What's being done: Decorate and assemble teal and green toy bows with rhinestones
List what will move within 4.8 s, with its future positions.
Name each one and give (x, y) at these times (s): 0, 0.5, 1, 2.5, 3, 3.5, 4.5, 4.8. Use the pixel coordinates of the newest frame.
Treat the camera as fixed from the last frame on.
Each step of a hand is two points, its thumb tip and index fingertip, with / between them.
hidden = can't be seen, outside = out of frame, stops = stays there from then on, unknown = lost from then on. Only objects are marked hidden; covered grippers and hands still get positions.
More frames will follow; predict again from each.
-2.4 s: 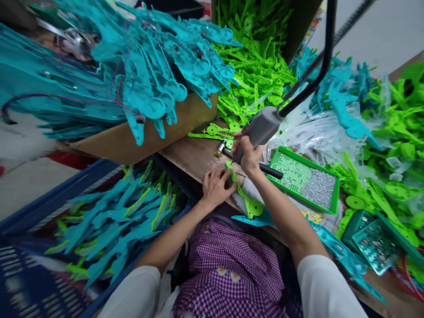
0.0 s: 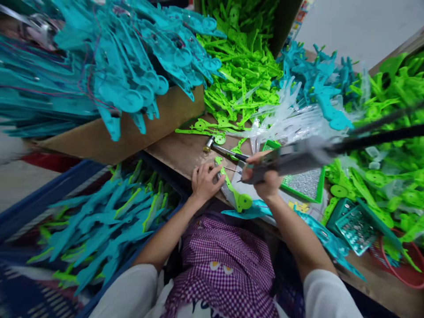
grey electric screwdriver: (291, 159) (253, 158) (255, 160) (339, 186) (270, 181) (277, 192) (366, 176) (387, 95)
teal toy bow body: (298, 220) (298, 220) (298, 220) (298, 220) (298, 220) (298, 220) (298, 220) (272, 199)
green bow limb with clear insert: (233, 190) (231, 192) (232, 191) (226, 183) (224, 183) (223, 184) (206, 167) (206, 165)
left hand: (223, 175)/(222, 167) (224, 177)/(222, 168) (222, 176)/(221, 167) (243, 192)/(240, 189) unknown
right hand: (277, 171)/(254, 159) (231, 170)/(225, 165) (241, 171)/(234, 166) (318, 193)/(285, 175) (242, 193)/(233, 185) (255, 199)/(245, 189) (324, 187)/(326, 180) (309, 222)/(307, 217)

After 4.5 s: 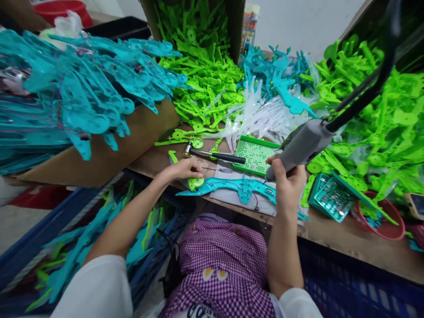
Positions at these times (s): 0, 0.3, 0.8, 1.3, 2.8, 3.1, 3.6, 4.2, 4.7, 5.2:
grey electric screwdriver: (301, 147) (291, 81) stops
teal toy bow body: (244, 188) (246, 187) (247, 186) (250, 186) (258, 185) (258, 185) (258, 185) (238, 187) (237, 186) (248, 190)
green bow limb: hidden hidden hidden hidden (382, 142) (340, 193) (303, 198) (298, 187) (297, 190) (311, 189)
left hand: (204, 178)/(201, 179) (204, 177)/(196, 179) (258, 212)/(257, 206) (259, 205)/(265, 202) (266, 209)/(273, 209) (291, 170)/(295, 171) (262, 208)/(272, 205) (258, 202)/(260, 202) (258, 204)/(260, 204) (268, 209)/(271, 215)
right hand: (275, 164)/(279, 158) (281, 200)/(282, 196) (274, 213)/(276, 220) (304, 211)/(301, 209) (370, 140)/(392, 135) (328, 208)/(344, 200) (289, 208)/(301, 208) (290, 204)/(291, 198) (283, 207)/(279, 194) (278, 216)/(280, 200)

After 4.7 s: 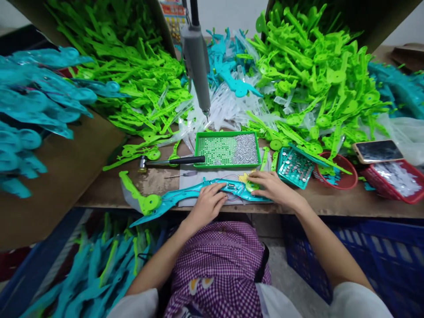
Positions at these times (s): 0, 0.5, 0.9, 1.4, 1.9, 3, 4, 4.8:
teal toy bow body: (202, 188) (210, 193) stops
green bow limb: (260, 173) (260, 172) (260, 176) (263, 175) (263, 175) (268, 177) (263, 182) (262, 183)
small teal basket of metal parts: (295, 167) (295, 167) (295, 167) (295, 167) (297, 166) (306, 167) stops
left hand: (225, 199)/(228, 198) (223, 205)/(230, 209) (226, 209)/(230, 210) (254, 209)/(263, 202) unknown
right hand: (251, 194)/(245, 182) (238, 207)/(237, 191) (245, 202)/(247, 209) (263, 207)/(261, 213) (302, 181)/(310, 172) (273, 199)/(269, 194) (265, 188)/(262, 186) (270, 188)/(269, 189)

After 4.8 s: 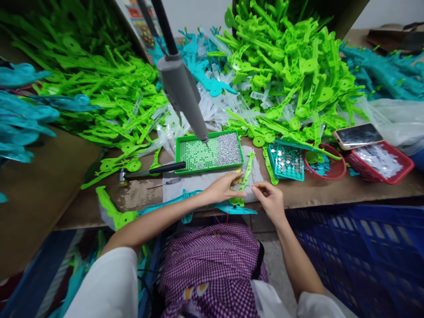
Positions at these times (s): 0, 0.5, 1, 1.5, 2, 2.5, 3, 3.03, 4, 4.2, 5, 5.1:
left hand: (246, 196)/(246, 175) (241, 195)/(240, 177) (244, 194)/(243, 180) (244, 170)/(246, 171) (245, 168)/(245, 171) (245, 169)/(246, 174) (245, 170)/(246, 173) (246, 170)/(246, 173) (247, 174)/(248, 171) stops
right hand: (252, 186)/(251, 187) (254, 168)/(252, 169) (252, 171)/(251, 171) (251, 171)/(250, 171) (251, 171)/(249, 172) (254, 168)/(250, 169) (252, 170)/(248, 170) stops

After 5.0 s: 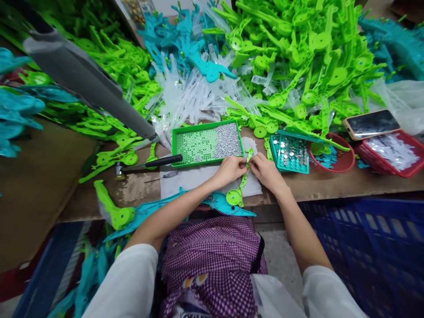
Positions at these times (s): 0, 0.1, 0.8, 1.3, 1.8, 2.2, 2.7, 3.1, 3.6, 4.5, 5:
left hand: (246, 168)/(247, 168) (246, 168)/(247, 168) (246, 170)/(246, 171) (246, 179)/(248, 176) (240, 183)/(242, 178) (237, 179)/(239, 180) (243, 183)/(240, 184) (241, 182)/(239, 182) (245, 183)/(239, 184) (245, 184)/(242, 183) (242, 185)/(245, 183)
right hand: (251, 164)/(249, 165) (250, 164)/(248, 164) (254, 172)/(249, 165) (255, 170)/(249, 167) (249, 169)/(248, 168) (250, 168)/(249, 169) (250, 167)/(251, 170) (250, 167)/(252, 171) (250, 167)/(251, 170) (252, 171)/(248, 165) (249, 182)/(243, 175)

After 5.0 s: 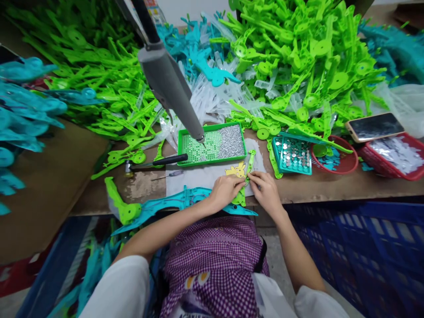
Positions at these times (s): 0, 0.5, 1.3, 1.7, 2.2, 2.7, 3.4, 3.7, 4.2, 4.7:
left hand: (244, 184)/(247, 182) (240, 187)/(245, 187) (246, 196)/(245, 198) (246, 196)/(245, 198) (246, 196)/(246, 198) (246, 195)/(246, 198) (246, 195)/(246, 198) (246, 195)/(246, 198) (234, 199)/(241, 197) (230, 198)/(240, 198)
right hand: (251, 181)/(245, 175) (251, 181)/(244, 176) (247, 178)/(246, 178) (247, 179)/(248, 177) (247, 180)/(248, 178) (247, 179)/(248, 176) (247, 180)/(247, 176) (249, 179)/(249, 177) (247, 188)/(243, 183) (244, 189)/(243, 186)

